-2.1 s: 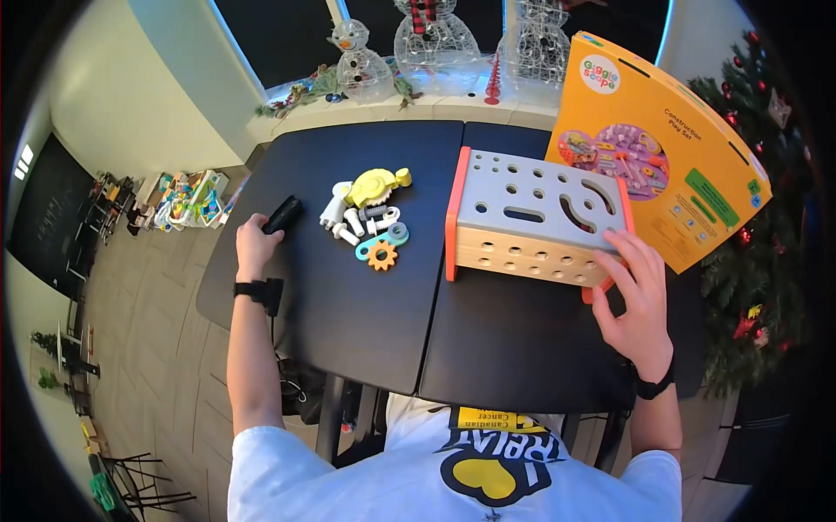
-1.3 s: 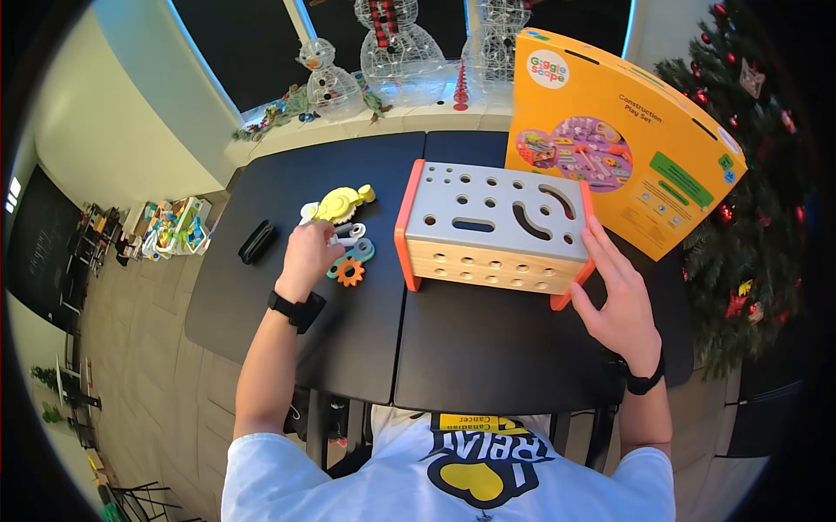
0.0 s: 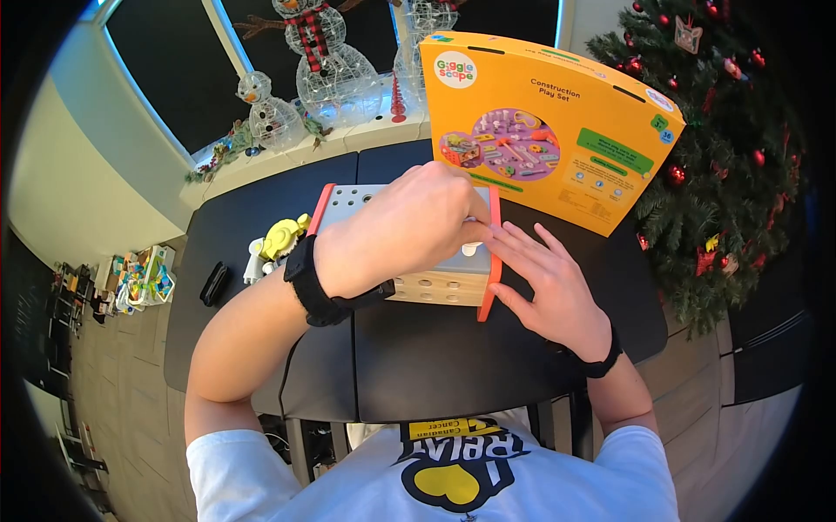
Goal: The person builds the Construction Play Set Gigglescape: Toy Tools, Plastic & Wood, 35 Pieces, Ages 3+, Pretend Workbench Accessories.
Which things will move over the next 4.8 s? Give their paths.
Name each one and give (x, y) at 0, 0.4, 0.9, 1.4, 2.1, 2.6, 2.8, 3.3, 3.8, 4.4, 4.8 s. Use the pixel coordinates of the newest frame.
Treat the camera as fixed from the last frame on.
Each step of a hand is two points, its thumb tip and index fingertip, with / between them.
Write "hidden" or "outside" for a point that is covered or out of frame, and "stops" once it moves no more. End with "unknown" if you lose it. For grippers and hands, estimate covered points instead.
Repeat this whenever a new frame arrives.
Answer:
left hand: (472, 238)/(477, 225) (466, 240)/(480, 235) (467, 242)/(477, 232) (474, 239)/(448, 231) (471, 241)/(462, 229) (467, 241)/(452, 227) (466, 242)/(469, 235) (475, 236)/(466, 221) (480, 248)/(481, 238) (471, 238)/(482, 234) (455, 245)/(467, 241)

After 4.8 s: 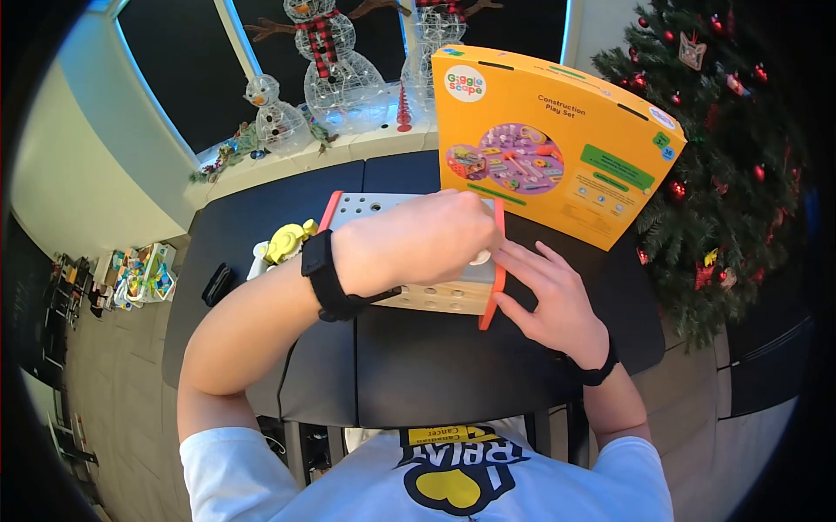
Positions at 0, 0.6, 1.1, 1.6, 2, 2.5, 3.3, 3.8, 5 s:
left hand: (461, 255)/(473, 252) (470, 253)/(464, 246) (481, 245)/(486, 237) (457, 263)/(471, 264) (471, 251)/(458, 245) (458, 258)/(475, 258) (474, 235)/(488, 236) (471, 260)/(474, 252) (470, 264)/(465, 255)

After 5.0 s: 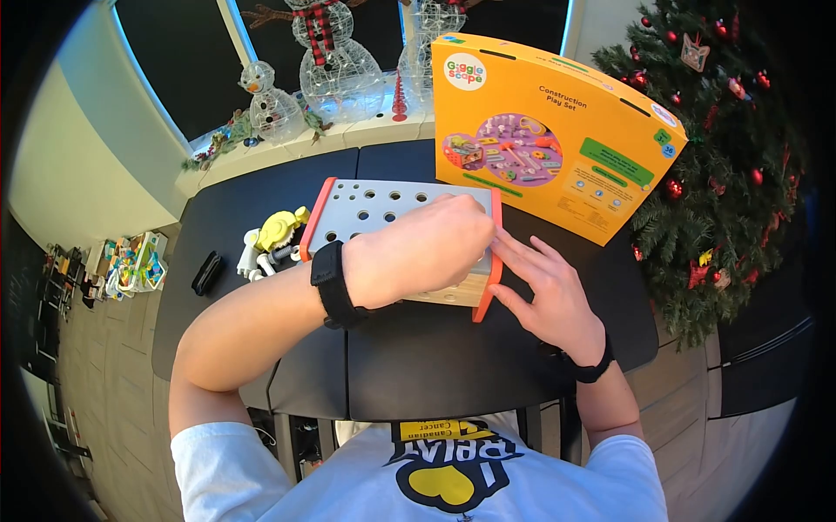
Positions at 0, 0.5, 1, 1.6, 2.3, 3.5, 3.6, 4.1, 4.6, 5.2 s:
wooden toy toolbox with orange ends: (408, 245) (405, 251) (400, 259) (407, 252) (413, 250) (420, 250) (418, 256) (427, 257) (428, 246) (426, 278)
gray toy bolt: hidden hidden (279, 254) (279, 254) (290, 255) (390, 292) (408, 302) stops
left hand: (466, 254)/(461, 245) (431, 252)/(437, 228) (274, 242)/(274, 229) (260, 269)/(260, 256) (289, 266)/(288, 251) (407, 291)/(385, 271) (382, 268)/(363, 257) (361, 273)/(355, 253) (368, 322)/(334, 246) (347, 296)/(333, 248)
right hand: (495, 288)/(492, 241) (495, 294)/(495, 248) (463, 350)/(488, 295) (456, 346)/(484, 297) (465, 339)/(482, 300) (464, 343)/(482, 295) (481, 342)/(490, 297) (511, 331)/(510, 286) (540, 335)/(523, 287) (543, 268)/(543, 235)

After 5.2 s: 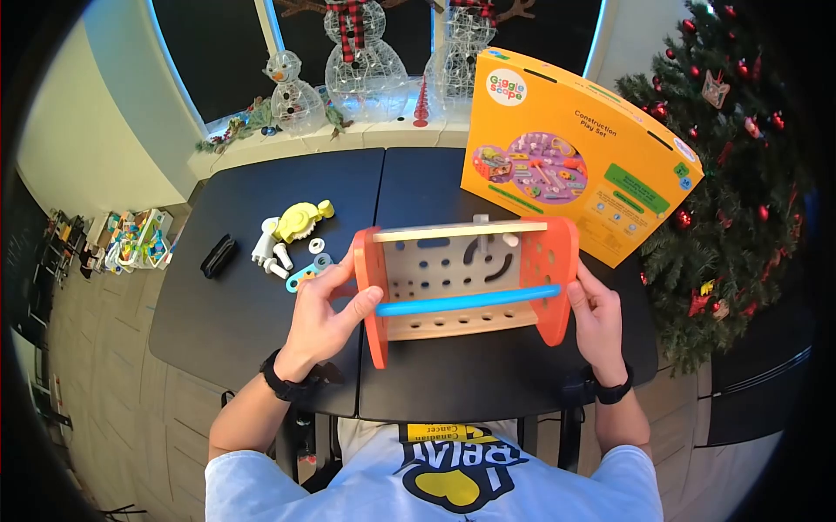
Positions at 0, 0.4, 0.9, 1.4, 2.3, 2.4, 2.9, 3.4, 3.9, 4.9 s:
gray toy bolt: (482, 235) (482, 235) (482, 235) (482, 235) (456, 249) (454, 250) (442, 256) stops
gray toy nut: (323, 261) (323, 261) (323, 261) (326, 260) (455, 240) (461, 245) (515, 221) (461, 254) (453, 259) (454, 262)
left hand: (379, 293)/(366, 243) (371, 267)/(339, 225) (367, 294)/(355, 299) (321, 269)/(325, 254) (449, 257)/(450, 232) (452, 258)/(458, 229) (420, 243)/(402, 238) (423, 256)/(411, 249) stops
right hand: (567, 282)/(568, 251) (544, 267)/(539, 218) (527, 201)/(505, 175) (503, 195)/(480, 170) (464, 239)/(453, 229) (466, 248)/(455, 236) (516, 232)/(513, 216) (463, 255)/(466, 250) (453, 255)/(459, 258) (447, 241)/(457, 263)

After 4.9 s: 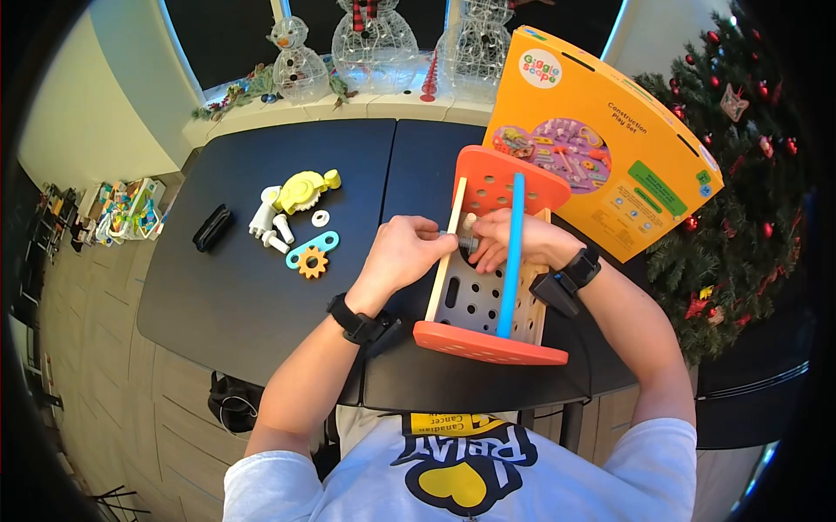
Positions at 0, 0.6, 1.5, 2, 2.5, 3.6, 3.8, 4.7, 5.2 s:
right hand: (467, 223)/(474, 246) (465, 218)/(472, 248) (465, 247)/(474, 233) (467, 218)/(471, 245) (467, 243)/(470, 237) (465, 221)/(468, 242) (461, 230)/(464, 235) (461, 233)/(464, 244) (462, 242)/(467, 243)

